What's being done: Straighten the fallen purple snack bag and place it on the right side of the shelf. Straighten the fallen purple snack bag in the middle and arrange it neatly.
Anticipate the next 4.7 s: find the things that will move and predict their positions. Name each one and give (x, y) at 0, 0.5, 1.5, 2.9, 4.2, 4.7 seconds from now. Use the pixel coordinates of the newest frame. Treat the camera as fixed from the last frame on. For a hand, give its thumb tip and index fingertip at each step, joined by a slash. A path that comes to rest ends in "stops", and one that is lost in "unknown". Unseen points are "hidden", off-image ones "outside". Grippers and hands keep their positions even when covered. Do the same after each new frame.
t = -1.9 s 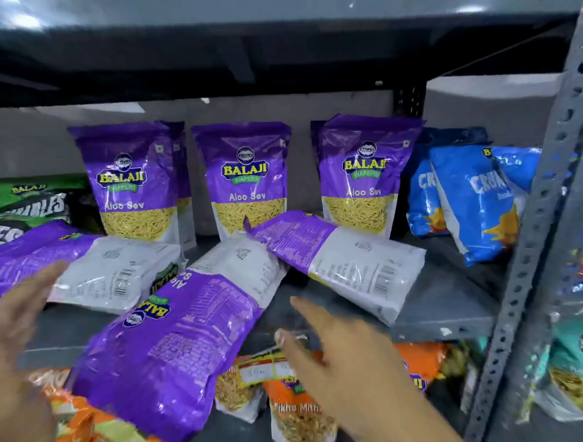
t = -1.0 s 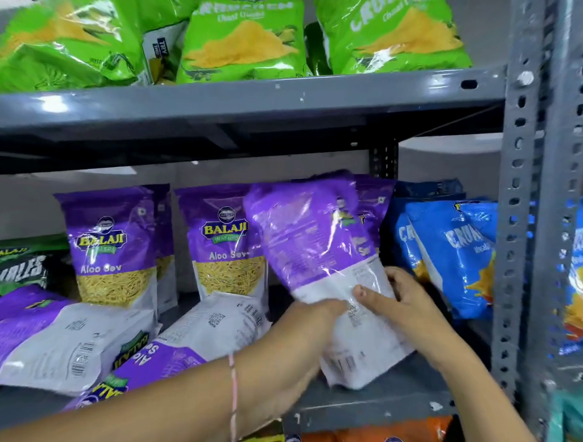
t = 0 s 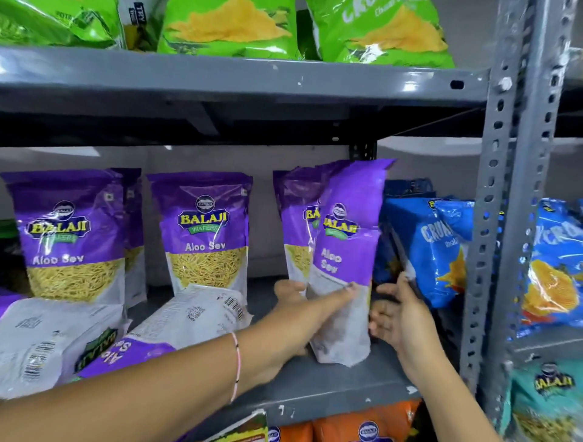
purple Balaji Aloo Sev bag: (346, 264) (333, 250) (356, 258) stops
purple Balaji Aloo Sev bag: (166, 335) (166, 335) (166, 335) (166, 301) (183, 267) (178, 273)
left hand: (359, 290)/(316, 292) (301, 262)/(305, 275) (327, 274)/(329, 293) outside/(90, 271) (186, 307)/(151, 283) (173, 323)/(147, 303)
right hand: (395, 274)/(373, 291) (348, 309)/(365, 274) (374, 329)/(392, 294) (208, 349)/(223, 308) (237, 223)/(230, 233) (204, 293)/(202, 286)

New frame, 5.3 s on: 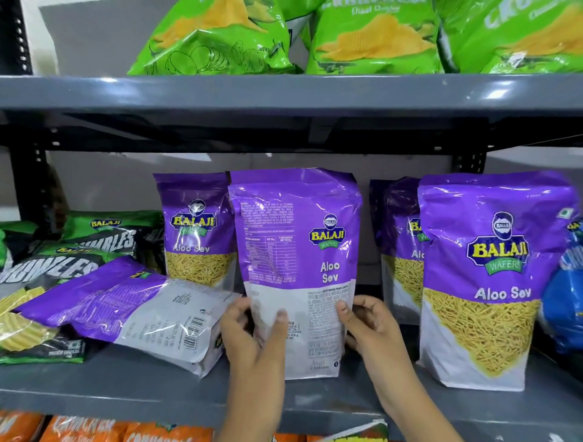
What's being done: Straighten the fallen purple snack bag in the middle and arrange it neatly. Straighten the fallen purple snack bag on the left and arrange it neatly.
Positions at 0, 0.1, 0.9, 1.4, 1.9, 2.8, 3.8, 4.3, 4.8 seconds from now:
purple Balaji Aloo Sev bag: (297, 273) (301, 275) (307, 267) (310, 267) (314, 265) stops
purple Balaji Aloo Sev bag: (134, 310) (134, 310) (134, 310) (134, 310) (134, 310) (92, 271) (143, 262) (113, 271) (161, 258)
left hand: (286, 308)/(260, 293) (318, 342)/(283, 309) (258, 288)/(276, 289) (263, 290)/(276, 287) (188, 368)/(176, 354) (105, 266)/(131, 270) (114, 244)/(110, 255) (105, 285)/(111, 285) (134, 275)/(144, 275)
right hand: (343, 307)/(341, 304) (357, 300)/(341, 311) (324, 315)/(338, 285) (321, 328)/(331, 289) (277, 325)/(289, 289) (136, 355)/(175, 324) (221, 269)/(213, 267) (182, 294)/(171, 298) (162, 339)/(189, 295)

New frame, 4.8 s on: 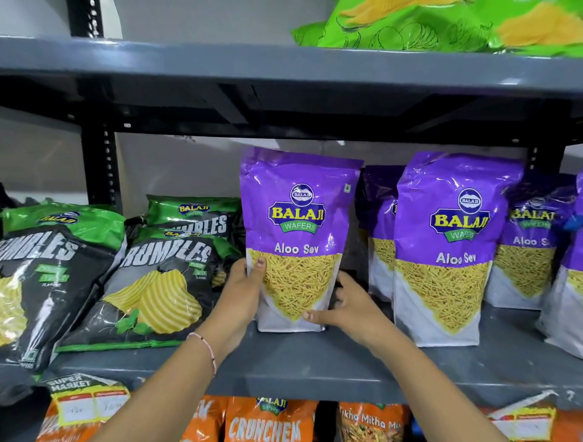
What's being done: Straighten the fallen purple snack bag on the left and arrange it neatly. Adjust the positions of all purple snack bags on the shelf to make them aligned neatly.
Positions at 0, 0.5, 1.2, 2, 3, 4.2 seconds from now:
purple Balaji Aloo Sev bag: (567, 283) (567, 283) (567, 283) (567, 283) outside outside
purple Balaji Aloo Sev bag: (450, 250) (450, 250) (450, 250) (440, 246) (462, 252) (462, 252)
purple Balaji Aloo Sev bag: (297, 242) (302, 245) (292, 253) stops
left hand: (263, 259)/(268, 259) (266, 269)/(271, 270) (244, 291)/(234, 275) (439, 298)/(404, 268) outside/(581, 271) outside
right hand: (303, 322)/(315, 280) (311, 335)/(322, 293) (343, 333)/(362, 299) (450, 318)/(450, 283) outside outside

